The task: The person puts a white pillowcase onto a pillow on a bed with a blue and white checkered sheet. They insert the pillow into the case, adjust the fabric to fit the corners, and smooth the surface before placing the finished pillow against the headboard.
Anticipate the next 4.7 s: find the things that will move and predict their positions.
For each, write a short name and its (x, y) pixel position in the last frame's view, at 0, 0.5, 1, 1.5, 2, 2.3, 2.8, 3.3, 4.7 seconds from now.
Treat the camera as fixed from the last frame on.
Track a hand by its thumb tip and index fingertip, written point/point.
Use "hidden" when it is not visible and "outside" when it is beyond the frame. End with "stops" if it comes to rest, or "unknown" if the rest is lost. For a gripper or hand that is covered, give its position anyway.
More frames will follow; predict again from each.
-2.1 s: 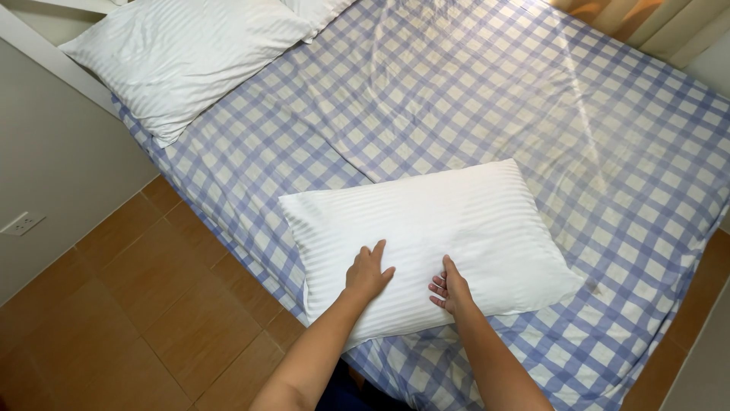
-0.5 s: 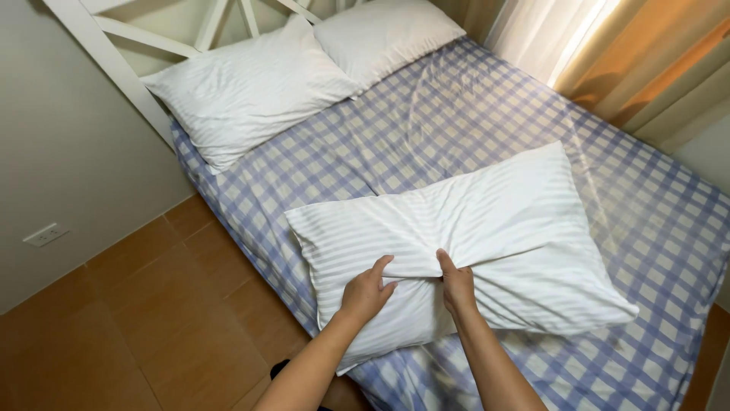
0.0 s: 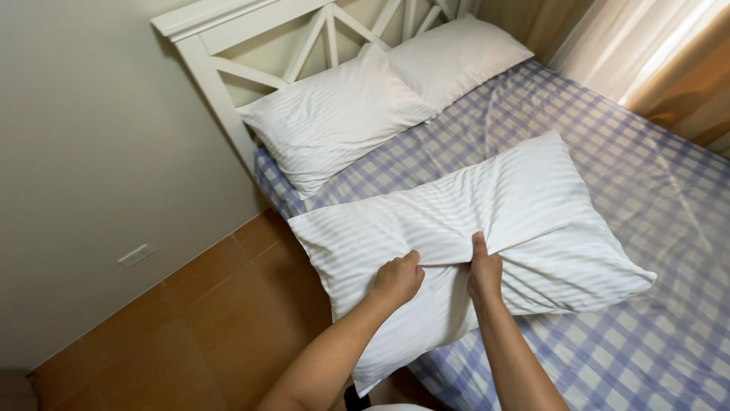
white striped pillow: (456, 251) (400, 203) (382, 111) (402, 52) (414, 25) (424, 21) (424, 39) (419, 35) (430, 42)
left hand: (418, 268)/(413, 268) (357, 207)/(356, 211) (356, 122)/(356, 125) (382, 61)/(383, 63) (398, 32)/(399, 35) (408, 32)/(410, 31) (412, 35)/(413, 37) (409, 22)/(410, 25) (386, 81)/(390, 81)
right hand: (480, 234)/(472, 236) (410, 178)/(408, 191) (402, 97)/(400, 109) (421, 27)/(417, 35) (430, 4)/(426, 8) outside/(431, 3) (447, 46)/(459, 47) (442, 54)/(455, 52) (402, 90)/(407, 84)

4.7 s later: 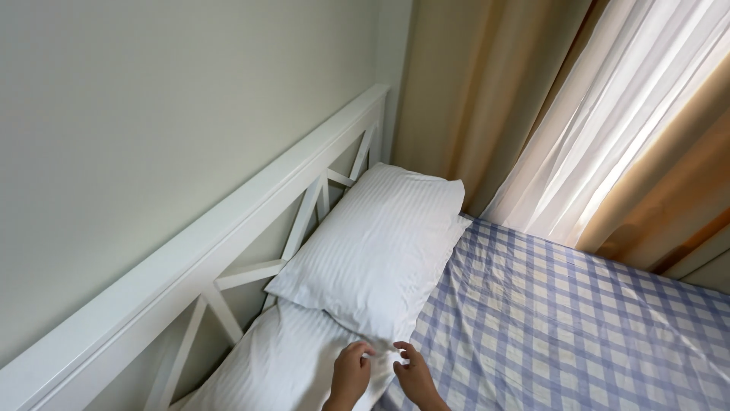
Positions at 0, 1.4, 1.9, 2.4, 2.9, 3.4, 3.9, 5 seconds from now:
left hand: (364, 360)/(370, 356) outside unknown
right hand: (395, 363)/(396, 344) outside unknown

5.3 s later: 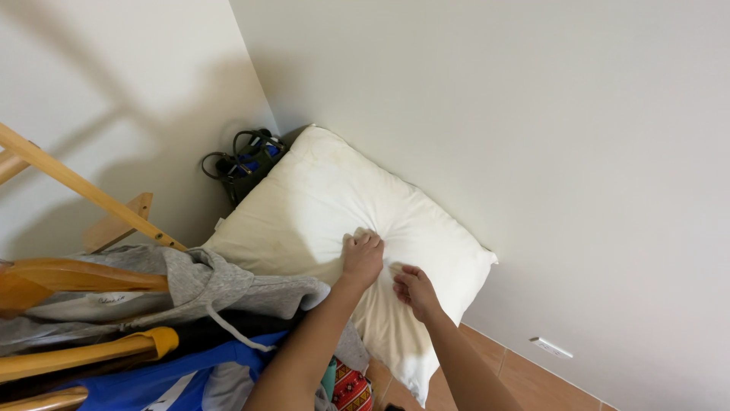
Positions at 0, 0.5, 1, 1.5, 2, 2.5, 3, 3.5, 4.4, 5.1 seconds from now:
cream pillow: (359, 245) (352, 242) (368, 233) (491, 316) outside outside outside outside outside outside
left hand: (376, 254)/(379, 246) (381, 247)/(377, 246) (371, 251)/(373, 232) (486, 343)/(501, 321) outside outside unknown
right hand: (400, 274)/(401, 267) (389, 242)/(363, 270) (391, 237)/(388, 249) (523, 357)/(521, 376) outside outside unknown

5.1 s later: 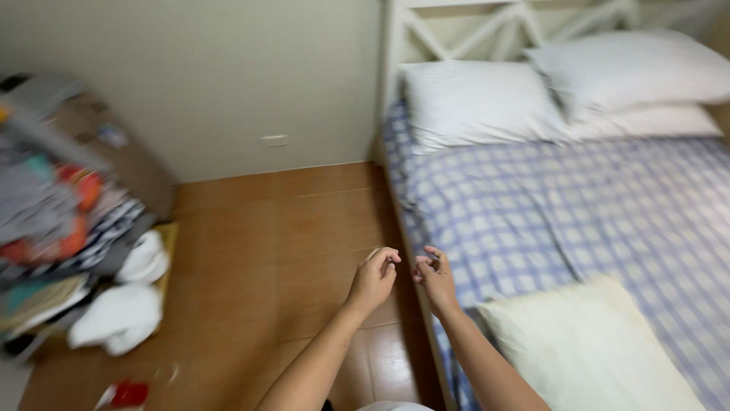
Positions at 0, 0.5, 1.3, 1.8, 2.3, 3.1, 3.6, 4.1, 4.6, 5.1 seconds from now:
white pillowcase: hidden hidden (14, 303) (14, 303) outside (73, 277) (193, 318) outside outside outside
left hand: (392, 264)/(395, 257) (173, 296)/(171, 294) outside outside outside (8, 287)/(23, 287) (152, 339)/(159, 336) outside outside outside
right hand: (420, 260)/(426, 248) (219, 276)/(227, 259) (47, 289)/(49, 294) (20, 294)/(29, 293) outside/(15, 284) (48, 283)/(48, 277) (136, 354)/(144, 348) outside outside outside

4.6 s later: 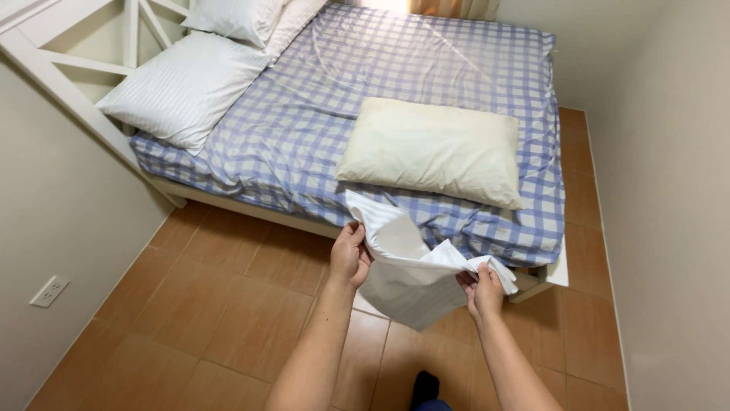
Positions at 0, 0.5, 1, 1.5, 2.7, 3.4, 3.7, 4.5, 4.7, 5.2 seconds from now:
white pillowcase: (420, 272) (465, 217) (401, 214) (353, 143) (363, 85) (356, 83) (344, 82) (316, 88) (307, 107) (316, 82)
left hand: (360, 225)/(366, 220) (449, 196)/(449, 194) (417, 165)/(418, 170) (361, 117)/(361, 121) (354, 37)/(359, 40) (353, 41)/(351, 42) (333, 45)/(337, 49) (308, 27)/(313, 32) (327, 92)/(321, 87) (318, 48)/(321, 48)
right hand: (484, 264)/(477, 264) (478, 204)/(471, 209) (421, 176)/(419, 179) (373, 115)/(369, 120) (376, 71)/(377, 70) (367, 52)/(360, 62) (358, 37)/(346, 41) (365, 74)/(377, 74) (366, 88)/(374, 89) (376, 103)/(383, 99)

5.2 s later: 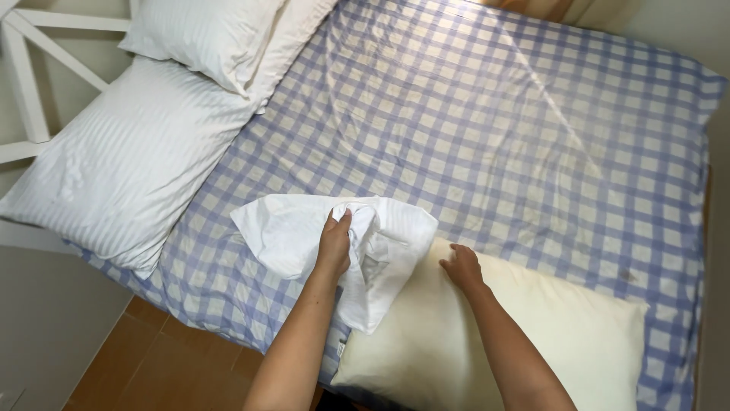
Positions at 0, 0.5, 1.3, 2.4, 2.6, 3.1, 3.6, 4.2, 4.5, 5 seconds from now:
cream pillow: (490, 337) (494, 340) outside (540, 335) (540, 335) (553, 324) (598, 349) (623, 350) (639, 354) (617, 353)
white pillowcase: (342, 245) (342, 246) (315, 283) (388, 240) (402, 243) (399, 240) (405, 261) (416, 268) (430, 284) (434, 286)
left hand: (349, 212)/(354, 203) (320, 198)/(327, 191) (424, 266)/(414, 271) (395, 272)/(393, 269) (405, 270)/(406, 261) (424, 292)/(416, 275) (431, 282)/(435, 277) (441, 291)/(445, 294) (489, 303)/(483, 297) (515, 335)/(516, 311)
right hand: (440, 261)/(453, 245) (439, 293)/(454, 285) (525, 395)/(536, 373) (414, 360)/(410, 379) (418, 331)/(412, 365) (465, 309)/(465, 318) (520, 287)/(519, 302) (538, 276)/(536, 292) (528, 273)/(526, 285) (506, 285)/(483, 280)

